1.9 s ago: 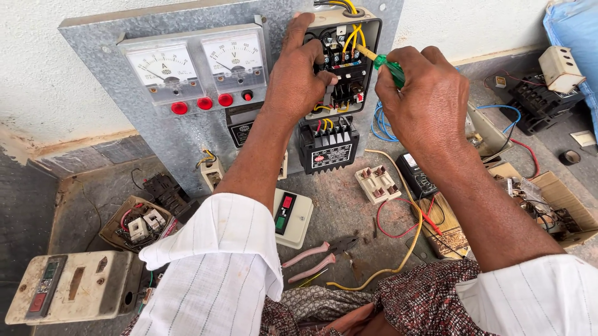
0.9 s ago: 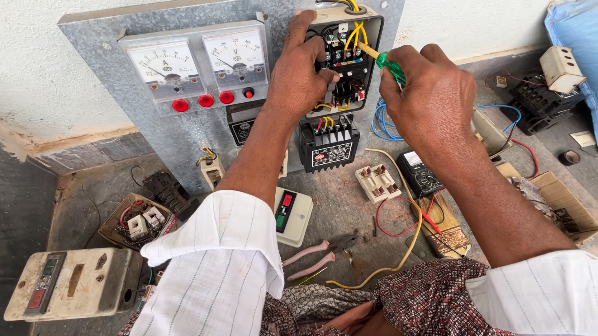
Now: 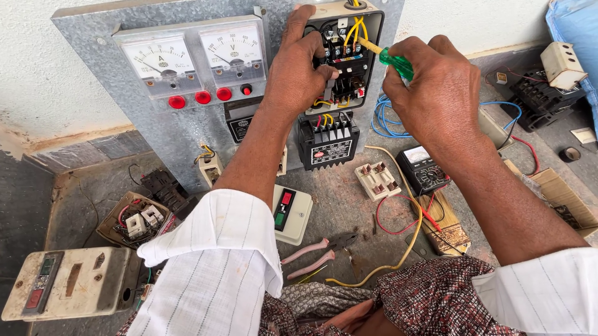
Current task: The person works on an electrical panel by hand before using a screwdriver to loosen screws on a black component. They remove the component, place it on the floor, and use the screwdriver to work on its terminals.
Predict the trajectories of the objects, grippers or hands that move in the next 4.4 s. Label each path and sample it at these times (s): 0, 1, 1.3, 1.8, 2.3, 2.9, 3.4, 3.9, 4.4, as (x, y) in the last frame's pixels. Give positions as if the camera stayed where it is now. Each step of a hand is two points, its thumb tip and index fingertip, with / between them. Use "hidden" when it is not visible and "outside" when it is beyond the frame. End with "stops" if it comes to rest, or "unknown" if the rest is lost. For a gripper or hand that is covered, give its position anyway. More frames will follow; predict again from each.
green-handled screwdriver with yellow shaft: (386, 56) (375, 57) (377, 54) (386, 56) (397, 78) (354, 64) (346, 60) (343, 60) (340, 58)
right hand: (392, 74)/(397, 55) (376, 67)/(392, 54) (380, 72)/(390, 50) (389, 67)/(402, 59) (410, 78)/(421, 77) (357, 75)/(371, 63) (352, 78)/(359, 58) (346, 75)/(353, 52) (340, 72)/(354, 50)

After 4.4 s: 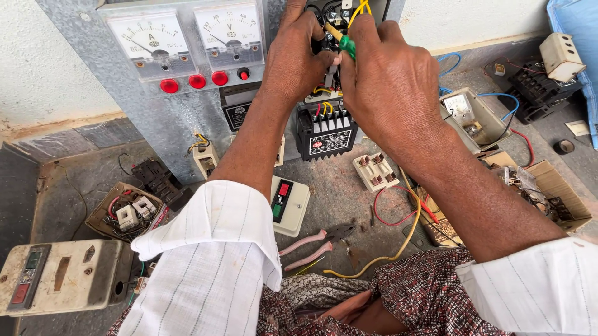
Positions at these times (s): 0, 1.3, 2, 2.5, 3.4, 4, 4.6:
green-handled screwdriver with yellow shaft: (346, 43) (345, 45) (339, 38) (333, 32) (382, 75) (397, 59) (387, 52)
left hand: (339, 59)/(316, 45) (334, 60)/(315, 47) (335, 60)/(317, 47) (335, 58)/(317, 46) (332, 68)/(321, 25) (334, 73)/(318, 34) (331, 72)/(320, 41)
right hand: (346, 58)/(361, 35) (347, 60)/(357, 34) (350, 64)/(354, 43) (352, 71)/(348, 40) (390, 92)/(399, 74) (382, 61)/(379, 52) (363, 41)/(365, 47)

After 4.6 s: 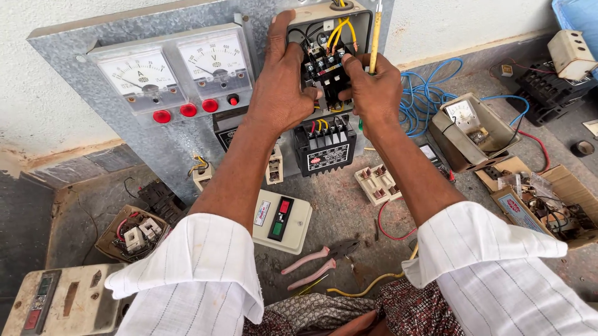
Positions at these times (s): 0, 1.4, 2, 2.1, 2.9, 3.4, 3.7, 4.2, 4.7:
green-handled screwdriver with yellow shaft: (372, 67) (383, 93) (387, 75) (397, 76) (387, 80) (385, 75) (386, 63) (367, 62) (361, 56)
black contactor block: (329, 71) (337, 84) (338, 85) (337, 84) (335, 81) (337, 78) (332, 74) (323, 69) (321, 51)
left hand: (317, 91)/(304, 62) (311, 104)/(317, 60) (310, 103)/(321, 60) (310, 103)/(321, 61) (310, 102)/(318, 57) (314, 98)/(319, 52) (302, 93)/(310, 47) (301, 74)/(305, 36) (291, 69)/(306, 19)
right hand: (346, 58)/(350, 63) (360, 92)/(360, 86) (366, 62)/(363, 62) (380, 65)/(376, 63) (366, 70)/(361, 65) (367, 60)/(363, 62) (370, 47)/(366, 52) (353, 60)/(368, 41) (350, 55)/(356, 34)

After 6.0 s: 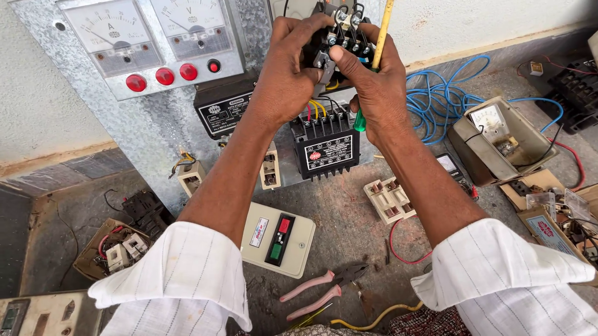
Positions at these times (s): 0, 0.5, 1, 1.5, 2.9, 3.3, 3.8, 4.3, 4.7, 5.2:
green-handled screwdriver with yellow shaft: (376, 63) (370, 51) (391, 44) (414, 59) (319, 243) (347, 256) (339, 249) (324, 237) (327, 239) (333, 251)
black contactor block: (342, 49) (341, 44) (345, 40) (357, 55) (317, 263) (320, 260) (327, 262) (327, 264) stops
left hand: (317, 77)/(331, 21) (298, 64)/(291, 13) (272, 32)/(277, 33) (307, 66)/(293, 43) (317, 287)/(296, 245) (318, 288)/(309, 246) (327, 261)/(330, 238) (331, 244)/(332, 238) (331, 244)/(331, 239) (333, 250)/(333, 245)
right hand: (336, 57)/(359, 30) (316, 54)/(359, 29) (351, 26)/(364, 36) (387, 51)/(374, 52) (309, 247)/(329, 232) (348, 268)/(344, 246) (341, 260)/(340, 241) (316, 231)/(323, 204) (318, 235)/(323, 210) (333, 224)/(325, 230)

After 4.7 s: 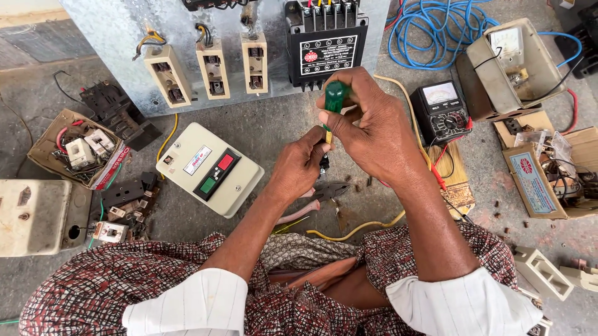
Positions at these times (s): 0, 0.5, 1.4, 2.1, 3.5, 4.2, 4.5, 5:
green-handled screwdriver with yellow shaft: (330, 121) (337, 132) (348, 128) (354, 122) (342, 133) (304, 145) (299, 144) (292, 148)
black contactor block: (323, 162) (325, 165) (330, 160) hidden hidden (309, 174) stops
left hand: (328, 145)/(328, 140) (329, 151)/(330, 147) (334, 145)/(342, 130) (339, 149)/(337, 146) (333, 148)/(332, 140) (305, 160)/(302, 156) (301, 156)/(301, 150) (300, 160)/(296, 157)
right hand: (321, 116)/(331, 87) (342, 96)/(330, 111) (357, 86)/(343, 118) (374, 62)/(345, 107) (358, 67)/(343, 110) (315, 75)/(303, 115) (312, 75)/(299, 116) (279, 90)/(284, 133)

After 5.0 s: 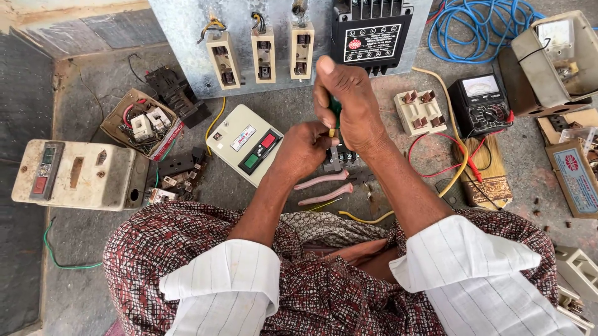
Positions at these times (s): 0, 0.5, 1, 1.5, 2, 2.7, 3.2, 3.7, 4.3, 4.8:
green-handled screwdriver with yellow shaft: (335, 119) (327, 122) (330, 124) (330, 117) (326, 104) (334, 116) (333, 126) (335, 123) (330, 122) (334, 118)
left hand: (335, 140)/(331, 138) (334, 142)/(327, 143) (330, 140)/(329, 132) (328, 142)/(324, 140) (328, 134)/(329, 126) (327, 136)/(332, 126) (334, 136)/(330, 129) (333, 137)/(336, 127) (332, 136)/(333, 129) (327, 136)/(332, 129)
right hand: (329, 63)/(327, 107) (306, 81)/(322, 119) (328, 70)/(329, 113) (325, 75)/(325, 119) (301, 87)/(326, 88) (323, 125)/(323, 93) (327, 115)/(352, 102) (332, 115)/(324, 90) (327, 110)/(338, 92) (317, 129)/(325, 89)

